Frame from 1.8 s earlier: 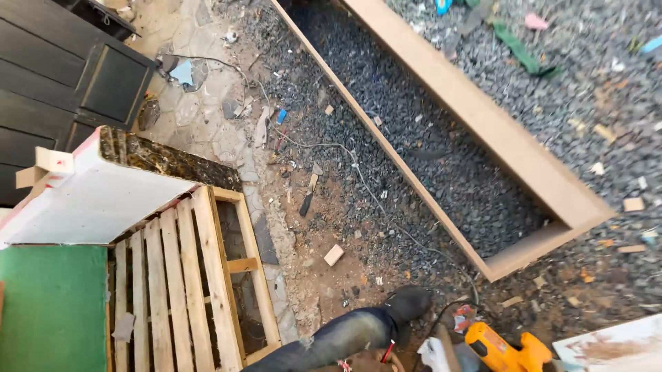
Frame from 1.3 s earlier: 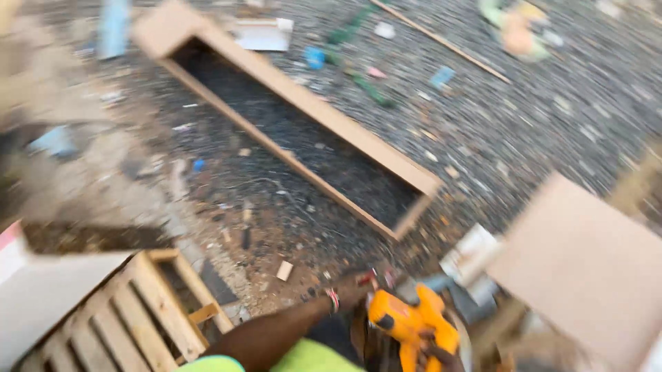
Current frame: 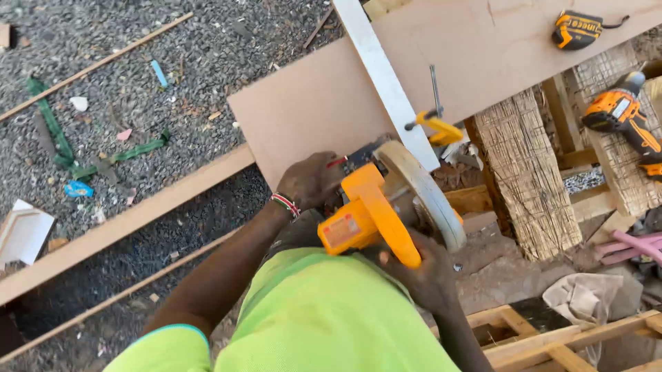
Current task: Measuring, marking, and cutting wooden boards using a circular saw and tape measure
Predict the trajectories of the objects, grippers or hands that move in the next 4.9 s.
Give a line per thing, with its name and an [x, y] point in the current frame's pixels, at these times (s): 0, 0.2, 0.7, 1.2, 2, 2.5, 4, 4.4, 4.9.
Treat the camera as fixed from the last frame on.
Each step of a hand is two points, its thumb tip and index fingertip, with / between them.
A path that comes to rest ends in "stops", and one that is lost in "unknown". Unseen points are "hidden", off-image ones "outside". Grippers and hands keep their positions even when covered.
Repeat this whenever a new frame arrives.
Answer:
orange circular saw: [388, 207] [388, 203] [385, 198] [383, 192] [383, 173] [375, 159] [325, 60] [331, 55] [331, 52]
red pencil: [337, 161] [348, 149] [344, 148] [340, 145] [296, 65] [299, 75] hidden [226, 97] [257, 141]
left hand: [339, 182]/[336, 158] [349, 178]/[341, 149] [344, 169]/[337, 144] [339, 160]/[339, 136] [314, 85]/[283, 69] [315, 104]/[287, 59] [288, 74]/[290, 70] [251, 100]/[245, 114] [279, 151]/[277, 155]
right hand: [382, 254]/[389, 236] [379, 251]/[385, 238] [366, 247]/[374, 234] [363, 243]/[375, 234] [359, 222]/[371, 216] [355, 212]/[367, 206] [315, 94]/[324, 80] [310, 84]/[319, 75] [313, 80]/[322, 67]

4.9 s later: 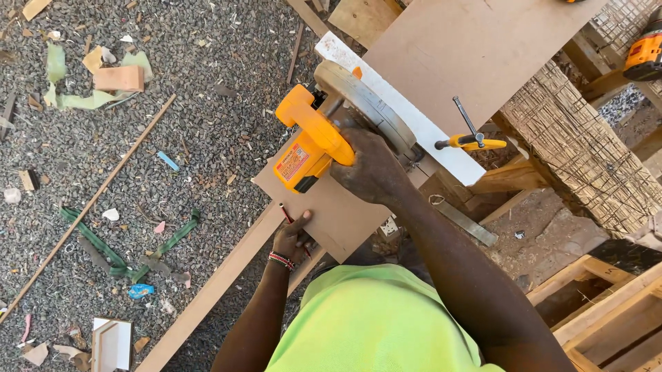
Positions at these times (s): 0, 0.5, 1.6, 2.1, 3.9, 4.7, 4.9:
orange circular saw: [336, 129] [319, 113] [366, 251] outside hidden hidden hidden
red pencil: [287, 214] [286, 213] [248, 234] [279, 236] [284, 293] [263, 293] [302, 277]
small square MDF panel: hidden [337, 200] [248, 219] [299, 218] [294, 260] [277, 262] [274, 262]
left hand: [311, 216]/[309, 218] [310, 215]/[308, 217] [291, 241]/[279, 231] [302, 247]/[301, 225] [295, 286]/[295, 278] [279, 289]/[280, 281] [312, 281]/[317, 264]
right hand: [330, 163]/[332, 144] [307, 144]/[312, 127] [397, 295]/[390, 248] outside [497, 282]/[502, 267] [433, 297]/[445, 282] [401, 297]/[409, 283]

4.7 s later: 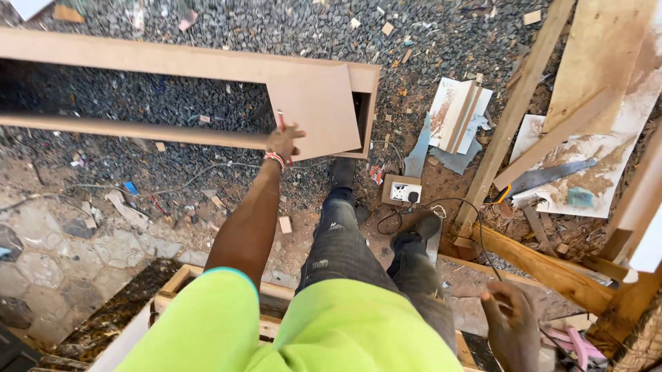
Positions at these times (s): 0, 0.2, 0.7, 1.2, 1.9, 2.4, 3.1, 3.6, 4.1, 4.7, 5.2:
red pencil: [281, 122] [351, 153] outside outside outside [644, 234] outside outside outside outside outside
white straightedge strip: outside outside outside outside outside outside [589, 104] [601, 94] [624, 114] stops
left hand: [299, 136]/[305, 131] [357, 167]/[377, 159] outside outside outside outside outside/[659, 123] outside [648, 157]/[614, 117] [600, 179]/[576, 164] [520, 200]/[501, 171]
right hand: [484, 293]/[488, 289] [481, 273]/[474, 264] [650, 313]/[638, 293] outside outside [630, 234]/[622, 212] outside outside outside outside outside

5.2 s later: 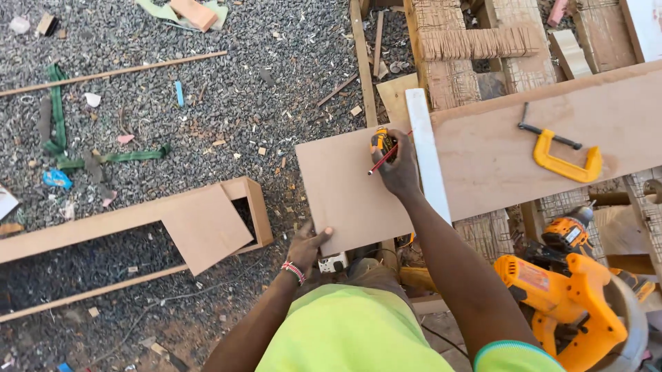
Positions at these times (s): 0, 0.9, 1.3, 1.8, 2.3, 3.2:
red pencil: [385, 157] [382, 153] [422, 138] [411, 152] [390, 180] [421, 188]
long MDF board: [486, 155] [464, 142] [472, 131] [431, 143] stops
black and orange tape measure: [384, 145] [377, 141] [417, 126] [401, 138] [378, 179] [401, 182]
left hand: [333, 228]/[323, 214] [286, 192]/[272, 178] [281, 175]/[263, 164] [358, 160]/[350, 148] [359, 176]/[352, 185] [279, 192]/[276, 200]
right hand: [372, 148]/[388, 131] [364, 148]/[381, 125] [403, 136]/[415, 114] [395, 148]/[397, 131] [370, 193]/[369, 172] [407, 194]/[400, 176]

